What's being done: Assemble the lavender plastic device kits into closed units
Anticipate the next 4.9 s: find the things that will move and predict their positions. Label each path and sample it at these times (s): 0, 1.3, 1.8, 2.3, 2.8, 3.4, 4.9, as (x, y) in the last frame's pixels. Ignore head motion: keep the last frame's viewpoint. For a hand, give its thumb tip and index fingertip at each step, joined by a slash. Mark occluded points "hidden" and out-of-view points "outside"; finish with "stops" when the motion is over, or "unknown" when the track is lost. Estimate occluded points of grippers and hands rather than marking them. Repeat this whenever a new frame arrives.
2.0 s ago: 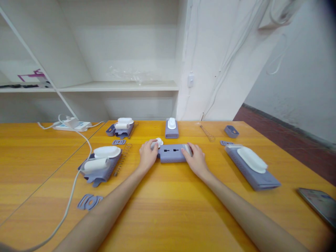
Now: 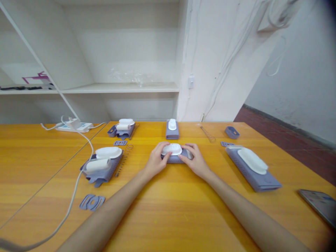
left hand: (170, 152)/(171, 145) (176, 157)/(165, 145) (172, 153)/(168, 146) (175, 158)/(168, 146) (177, 161)/(168, 148) stops
right hand: (180, 156)/(180, 148) (181, 153)/(181, 147) (179, 155)/(181, 147) (180, 155)/(181, 147) (181, 155)/(182, 148) (183, 154)/(183, 148) (185, 149)/(182, 148)

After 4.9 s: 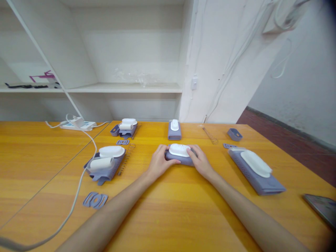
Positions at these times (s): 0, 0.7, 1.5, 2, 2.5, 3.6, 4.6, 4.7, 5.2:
lavender device body: (181, 156) (182, 156) (181, 156) (182, 156) (182, 156) (170, 145) stops
white oval cover: (180, 150) (180, 150) (180, 150) (180, 150) (180, 149) (168, 140) stops
long metal coil spring: (211, 136) (211, 136) (211, 136) (209, 135) (197, 137) (191, 155) (188, 153) stops
lavender oval end cap: (235, 134) (235, 134) (229, 131) (229, 132) (212, 133) (198, 145) (195, 146) stops
left hand: (180, 162)/(171, 150) (180, 162)/(171, 150) (180, 162)/(172, 150) (179, 162)/(172, 150) (179, 161)/(171, 150) (166, 150)/(160, 140) (201, 199)/(200, 182) (201, 197)/(198, 180) (198, 192)/(196, 183)
right hand: (188, 150)/(185, 148) (218, 133)/(218, 131) (224, 136)/(226, 136) (216, 135)/(218, 133) (201, 140)/(200, 139) (191, 159)/(191, 150) (191, 159)/(186, 154) (194, 161)/(187, 154) (194, 161)/(185, 156)

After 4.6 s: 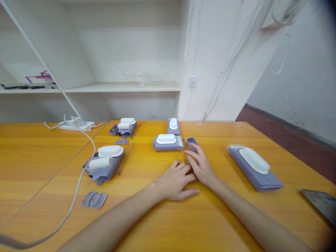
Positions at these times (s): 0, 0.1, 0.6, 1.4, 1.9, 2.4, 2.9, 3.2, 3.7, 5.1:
long metal coil spring: (185, 151) (185, 151) (185, 151) (186, 152) (194, 155) (200, 155) (194, 159) (194, 160) (188, 162) (198, 171)
small slotted lavender plate: hidden hidden hidden (191, 172) (180, 164) (177, 153) (179, 153) (179, 153) (172, 150) (177, 152)
left hand: (200, 196)/(198, 180) (199, 195)/(197, 178) (197, 190)/(194, 181) (192, 177)/(187, 174) (179, 162)/(178, 157) (176, 156)/(177, 149) (178, 158)/(182, 154) (180, 159)/(184, 155) (173, 153)/(175, 149) (179, 157)/(181, 149)
right hand: (190, 157)/(184, 152) (192, 159)/(185, 153) (192, 159)/(184, 154) (190, 158)/(190, 159) (191, 161)/(193, 158) (188, 159)/(184, 152) (185, 160)/(182, 150) (185, 160)/(183, 150) (184, 163)/(182, 149) (184, 163)/(182, 152)

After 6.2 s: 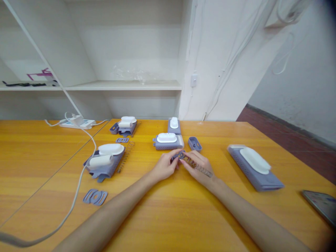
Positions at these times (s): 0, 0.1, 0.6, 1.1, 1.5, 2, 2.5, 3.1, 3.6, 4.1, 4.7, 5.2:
long metal coil spring: (197, 167) (197, 166) (199, 168) (196, 169) (199, 165) (200, 164) (204, 159) (200, 162) (200, 161) (198, 164) (198, 161) (196, 164)
right hand: (184, 161)/(182, 155) (184, 161)/(183, 155) (185, 162)/(182, 153) (185, 163)/(181, 154) (186, 160)/(184, 154) (185, 160)/(184, 155) (188, 155)/(188, 152) (184, 159)/(184, 156) (184, 158)/(184, 155) (184, 161)/(181, 155) (183, 160)/(183, 158) (184, 161)/(181, 156)

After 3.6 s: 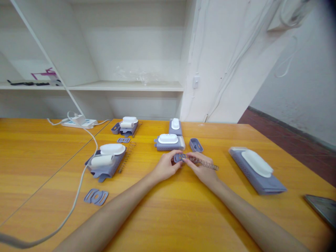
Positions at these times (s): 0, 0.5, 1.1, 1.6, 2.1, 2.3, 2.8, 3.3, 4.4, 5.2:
long metal coil spring: (202, 162) (200, 166) (200, 163) (198, 166) (198, 171) (197, 174) (198, 173) (198, 172) (201, 165) (206, 158)
left hand: (183, 162)/(184, 154) (180, 158)/(183, 153) (181, 162)/(184, 154) (180, 162)/(184, 154) (179, 161)/(183, 152) (179, 161)/(184, 152) (182, 160)/(185, 157) (181, 157)/(185, 156) (181, 155)/(183, 151) (185, 160)/(185, 158)

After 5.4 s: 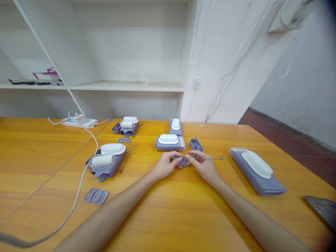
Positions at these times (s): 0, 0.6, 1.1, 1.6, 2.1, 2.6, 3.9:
long metal coil spring: (206, 157) (205, 161) (204, 162) (200, 166) (200, 170) stops
right hand: (187, 156)/(187, 154) (186, 158)/(185, 155) (185, 159)/(184, 156) (183, 163)/(182, 156) stops

